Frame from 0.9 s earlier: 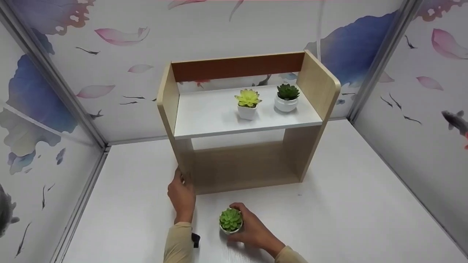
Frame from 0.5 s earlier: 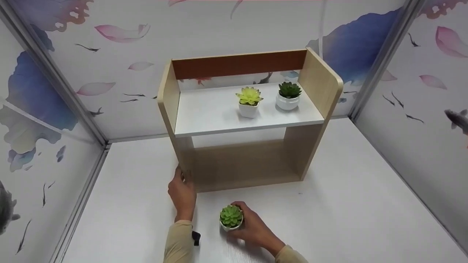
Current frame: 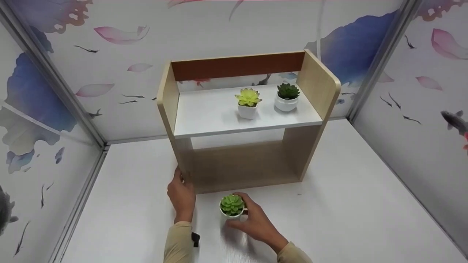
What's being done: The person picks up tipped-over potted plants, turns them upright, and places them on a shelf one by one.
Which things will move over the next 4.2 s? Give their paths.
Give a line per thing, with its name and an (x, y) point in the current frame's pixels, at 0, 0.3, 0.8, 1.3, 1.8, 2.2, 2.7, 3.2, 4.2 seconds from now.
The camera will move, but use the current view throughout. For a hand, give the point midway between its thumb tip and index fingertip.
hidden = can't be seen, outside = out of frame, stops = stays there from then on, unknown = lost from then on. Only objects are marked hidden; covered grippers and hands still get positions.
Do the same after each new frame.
bright green succulent in round white pot: (232, 207) (231, 201) (230, 185) (226, 166) (221, 144) (216, 120) (212, 105) (210, 101) (208, 105)
right hand: (231, 207) (230, 202) (230, 185) (225, 167) (222, 146) (217, 122) (212, 107) (210, 102) (211, 106)

